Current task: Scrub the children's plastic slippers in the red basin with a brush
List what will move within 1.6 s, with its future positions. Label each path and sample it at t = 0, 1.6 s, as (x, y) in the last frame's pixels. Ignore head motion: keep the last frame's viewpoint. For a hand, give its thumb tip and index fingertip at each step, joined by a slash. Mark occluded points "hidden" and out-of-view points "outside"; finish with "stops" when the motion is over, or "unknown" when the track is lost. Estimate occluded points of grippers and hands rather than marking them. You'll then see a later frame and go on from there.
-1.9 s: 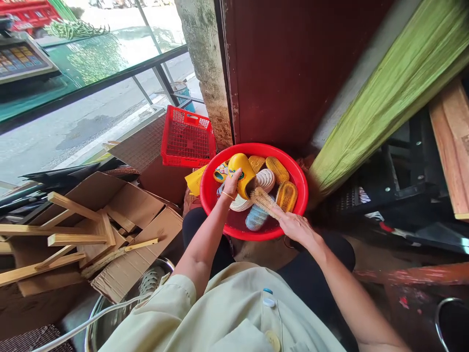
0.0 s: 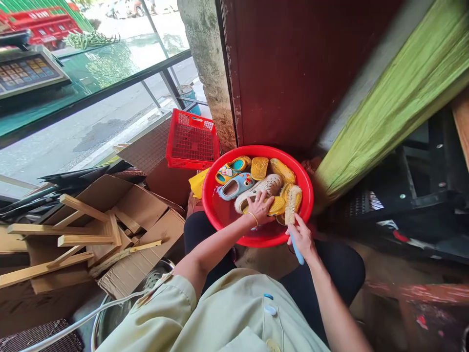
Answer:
yellow plastic clog: (270, 206) (261, 223)
light blue plastic clog: (235, 187) (257, 184)
left hand: (274, 221)/(274, 199) (252, 172)/(255, 177)

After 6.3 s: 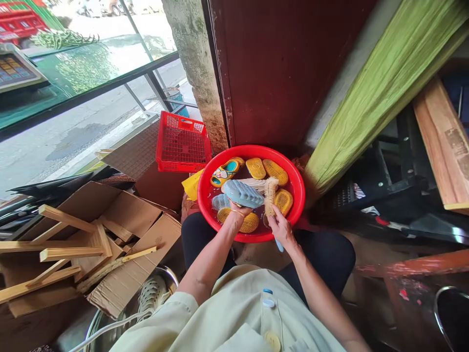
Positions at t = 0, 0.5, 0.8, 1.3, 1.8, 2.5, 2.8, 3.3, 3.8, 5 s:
scrub brush with blue handle: (273, 210) (276, 211) (264, 215) (261, 213) (257, 234) (263, 225) (260, 219) (276, 233) (284, 214) (291, 216)
light blue plastic clog: (243, 194) (236, 193) (234, 192) (242, 189) (243, 192) (249, 193) (250, 189) (240, 178) (244, 189) (235, 202)
left hand: (258, 189)/(258, 185) (232, 185)/(240, 183) (227, 187)/(234, 180) (241, 193)/(242, 196) (236, 204)/(234, 202) (246, 206)/(243, 198) (248, 202)/(242, 191) (238, 192)/(232, 182) (236, 201)/(237, 188) (262, 201)/(261, 188)
right hand: (270, 217)/(270, 206) (274, 219)/(270, 207) (263, 224)/(259, 211) (260, 219)/(258, 207) (257, 236)/(252, 225) (259, 226)/(252, 220) (258, 219)/(253, 210) (272, 235)/(268, 223) (280, 213)/(281, 203) (288, 213)/(285, 209)

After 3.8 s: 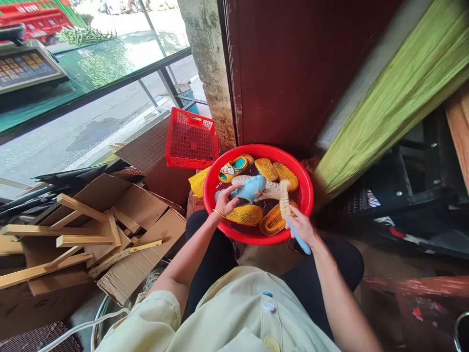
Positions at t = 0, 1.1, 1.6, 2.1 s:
light blue plastic clog: (249, 189) (240, 201) (234, 198) (246, 206)
left hand: (241, 201)/(243, 188) (268, 202)/(267, 188) (268, 200)/(263, 194) (240, 178)/(235, 174)
right hand: (286, 216)/(287, 205) (294, 216)/(291, 211) stops

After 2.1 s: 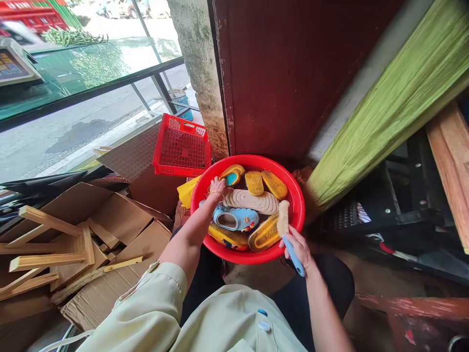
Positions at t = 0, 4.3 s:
scrub brush with blue handle: (288, 238) (276, 233)
small yellow shoe with white trim: (234, 171) (225, 179)
yellow and teal cartoon slipper: (226, 180) (257, 227)
left hand: (231, 189)/(226, 185) (225, 193)/(217, 179)
right hand: (285, 233)/(281, 226) (274, 237)/(272, 225)

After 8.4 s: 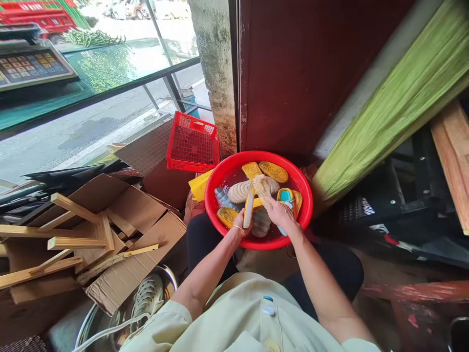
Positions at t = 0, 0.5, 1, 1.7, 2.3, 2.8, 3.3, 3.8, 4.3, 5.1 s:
scrub brush with blue handle: (267, 201) (284, 229) (288, 231) (288, 231) (275, 208) (268, 226) (273, 252) (265, 224) (294, 234) (301, 226)
light blue plastic clog: (261, 222) (261, 222) (261, 222) (277, 210) (264, 210) (253, 204) (254, 203) (255, 206) (258, 188) (274, 197)
small yellow shoe with white trim: (248, 206) (238, 195) (228, 183) stops
right hand: (269, 207)/(266, 197) (281, 232)/(278, 220) (286, 230)/(281, 222) (288, 230)/(282, 222) (272, 210)/(269, 203) (264, 227)/(261, 218) (268, 243)/(262, 233) (260, 218)/(257, 221) (290, 234)/(286, 224) (299, 223)/(294, 216)

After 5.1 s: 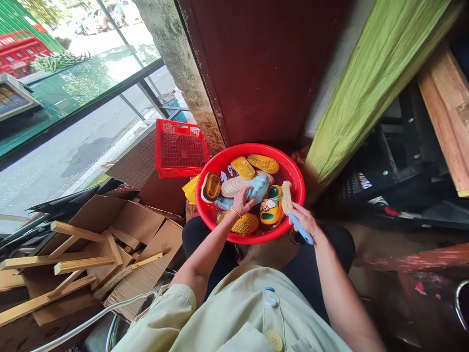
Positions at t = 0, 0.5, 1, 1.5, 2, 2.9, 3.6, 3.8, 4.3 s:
scrub brush with blue handle: (293, 213) (294, 214) (295, 215) (294, 214) (293, 213) (283, 205) (260, 186) (255, 214) (259, 204)
light blue plastic clog: (256, 190) (261, 195) (256, 198) (252, 199) (252, 199) hidden hidden hidden hidden
white plastic clog: (243, 185) (243, 185) (243, 185) (243, 185) (253, 178) (247, 186) (234, 192) (228, 188) (235, 197)
left hand: (255, 202)/(253, 190) (259, 209)/(262, 199) (258, 207)/(261, 198) (234, 194)/(233, 174) (242, 197)/(239, 178) (250, 211)/(235, 190) (246, 215)/(238, 195) (247, 214)/(229, 192) (245, 213)/(236, 196)
right hand: (290, 210)/(286, 204) (292, 211)/(289, 204) (293, 212)/(291, 204) (292, 211)/(290, 204) (290, 209)/(289, 204) (279, 209)/(284, 195) (261, 192)/(258, 180) (258, 217)/(249, 205) (259, 212)/(253, 199)

